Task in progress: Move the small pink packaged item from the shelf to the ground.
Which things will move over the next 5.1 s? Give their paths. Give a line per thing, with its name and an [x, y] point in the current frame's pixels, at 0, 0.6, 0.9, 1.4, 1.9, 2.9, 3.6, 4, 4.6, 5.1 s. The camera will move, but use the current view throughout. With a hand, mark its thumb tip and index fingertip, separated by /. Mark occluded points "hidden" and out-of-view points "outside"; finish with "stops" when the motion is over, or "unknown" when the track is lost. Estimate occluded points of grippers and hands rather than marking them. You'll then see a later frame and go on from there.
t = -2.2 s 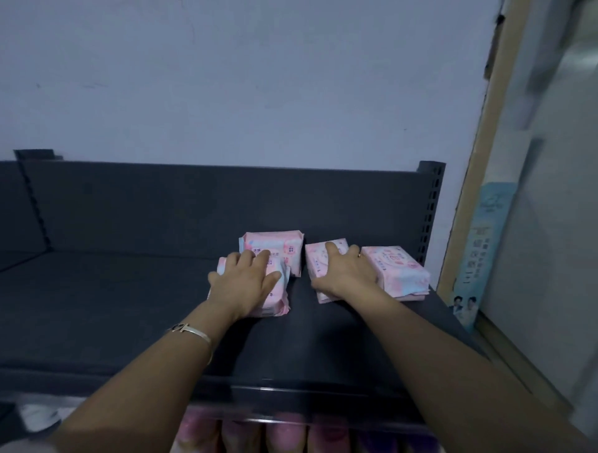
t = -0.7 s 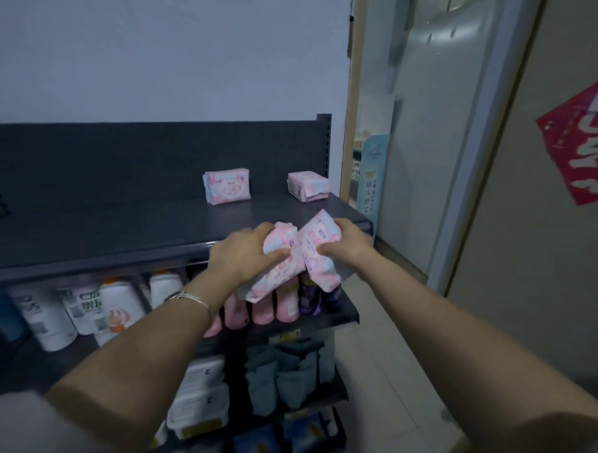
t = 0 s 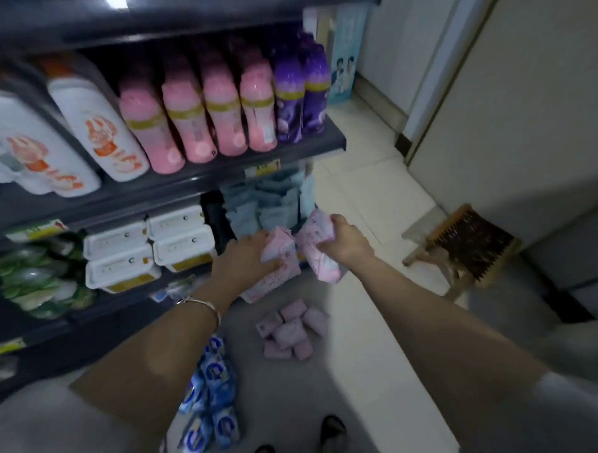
small pink pack: [273, 263] [282, 375] [285, 382] [288, 372] stops
small pink pack: [320, 245] [314, 369] [310, 378] [306, 372] [310, 378] stops
left hand: [283, 259]/[265, 231] [287, 384]/[278, 363] [285, 395]/[280, 378] [287, 381]/[286, 362] [297, 329]/[298, 322] outside outside outside outside outside
right hand: [314, 244]/[329, 220] [312, 370]/[326, 353] [309, 382]/[318, 367] [305, 381]/[310, 365] [325, 334]/[324, 326] outside outside outside outside outside

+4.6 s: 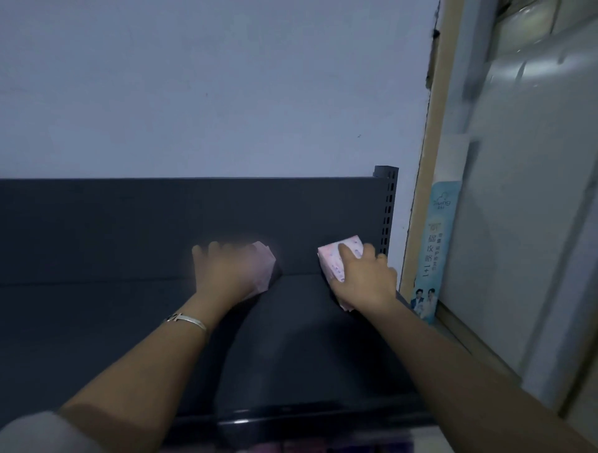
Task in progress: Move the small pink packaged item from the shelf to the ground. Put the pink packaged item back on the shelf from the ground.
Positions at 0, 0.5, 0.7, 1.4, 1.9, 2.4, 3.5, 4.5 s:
small pink pack: [247, 269] [238, 329] outside outside outside outside hidden hidden
small pink pack: [342, 267] [344, 324] [388, 441] outside outside outside hidden hidden
left hand: [259, 274]/[250, 248] [274, 323]/[264, 253] [288, 413]/[286, 319] outside outside outside outside unknown
right hand: [332, 276]/[343, 245] [340, 331]/[369, 278] [378, 442]/[417, 365] outside outside outside outside unknown

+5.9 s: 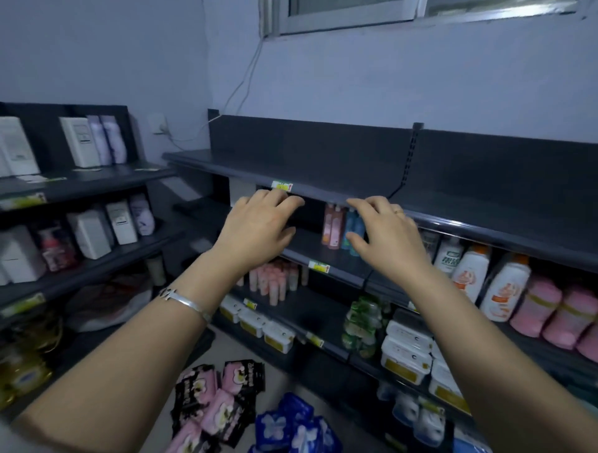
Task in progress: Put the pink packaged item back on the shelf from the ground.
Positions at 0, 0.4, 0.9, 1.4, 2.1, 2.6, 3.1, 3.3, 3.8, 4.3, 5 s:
left hand: [293, 225]/[298, 196] [238, 248]/[242, 223] [204, 247]/[207, 226] [158, 240]/[164, 227] [172, 242]/[178, 235] [187, 240]/[193, 234] [187, 283]/[194, 279] [193, 302]/[200, 298] [202, 370]/[205, 368] [195, 384]/[196, 372] [198, 367]/[194, 362]
right hand: [347, 229]/[349, 196] [284, 246]/[283, 217] [234, 244]/[230, 222] [178, 237]/[176, 221] [186, 243]/[188, 231] [197, 240]/[200, 233] [210, 288]/[215, 280] [214, 306]/[220, 301] [220, 365]/[224, 356] [212, 380]/[214, 372] [203, 376]/[219, 359]

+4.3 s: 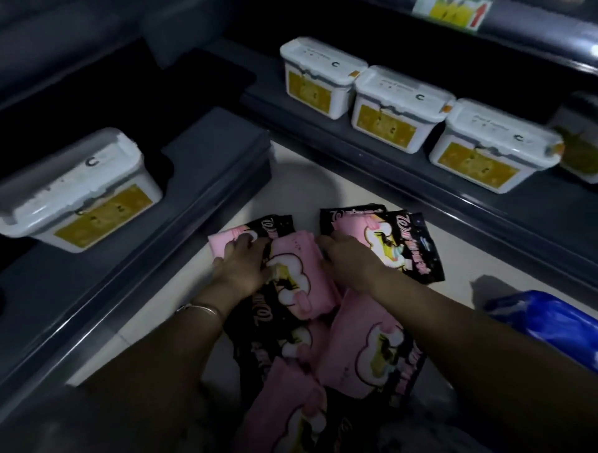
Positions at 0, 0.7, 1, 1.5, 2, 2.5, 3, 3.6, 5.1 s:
pink and black pouch: [290, 278] [280, 256] [293, 254] [315, 237] [330, 241] [322, 243] [304, 217] hidden hidden
pink and black pouch: [385, 245] [385, 245] [385, 245] [386, 251] [389, 251] [384, 243] [373, 202] hidden hidden
left hand: [273, 266]/[266, 237] [275, 226]/[258, 211] [308, 226]/[308, 198] [336, 218]/[334, 184] [348, 221]/[353, 188] [338, 227]/[339, 195] [315, 199]/[309, 165] unknown
right hand: [321, 259]/[317, 237] [294, 249]/[323, 205] [311, 255]/[322, 212] [366, 228]/[370, 212] [394, 258]/[432, 246] [385, 261]/[412, 247] [385, 210]/[407, 191] unknown

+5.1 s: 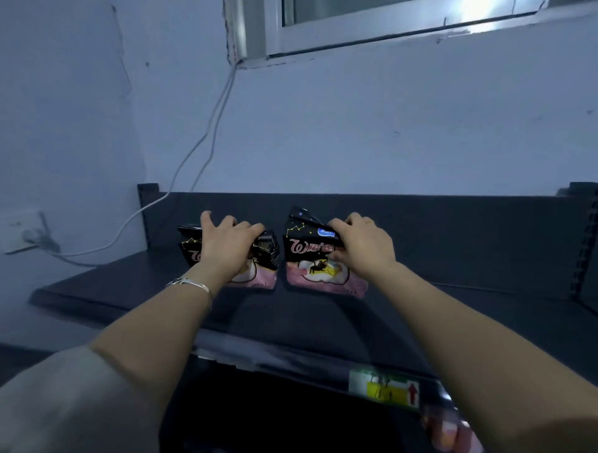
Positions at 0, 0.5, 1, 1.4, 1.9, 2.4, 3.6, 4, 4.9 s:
pink and black pouch: [234, 259] [265, 249] [275, 244] [266, 241] stops
left hand: [242, 251]/[261, 225] [271, 235]/[287, 218] [293, 266]/[284, 232] [289, 278]/[294, 242] [275, 265]/[282, 249] [235, 291]/[249, 267] outside outside outside
right hand: [327, 252]/[329, 223] [332, 240]/[334, 222] [336, 266]/[364, 252] [337, 263]/[362, 241] [350, 260]/[350, 246] [294, 309]/[294, 279] outside outside outside

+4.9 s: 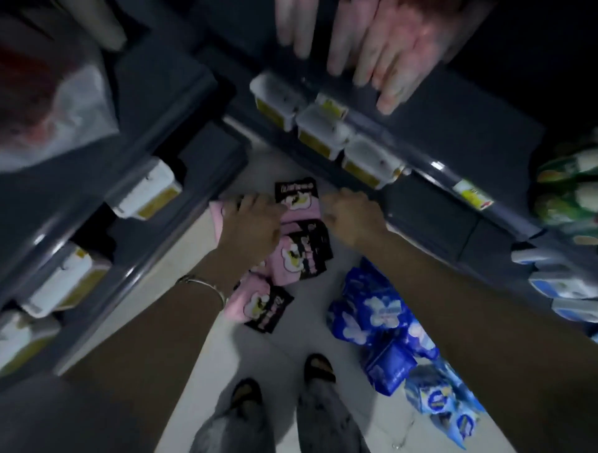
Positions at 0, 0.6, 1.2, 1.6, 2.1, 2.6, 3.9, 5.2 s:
pink and black pouch: [257, 303] [257, 303] [260, 304] [237, 301] [107, 249] hidden hidden hidden
pink and black pouch: [297, 255] [297, 255] [292, 257] [287, 250] [281, 90] hidden hidden hidden
left hand: [270, 234]/[275, 220] [267, 286]/[265, 264] [269, 296]/[251, 277] [254, 290]/[233, 270] [182, 183]/[116, 140] unknown
right hand: [325, 210]/[325, 195] [293, 266]/[316, 244] [290, 265]/[312, 253] [291, 257]/[310, 245] [299, 126]/[364, 91] unknown

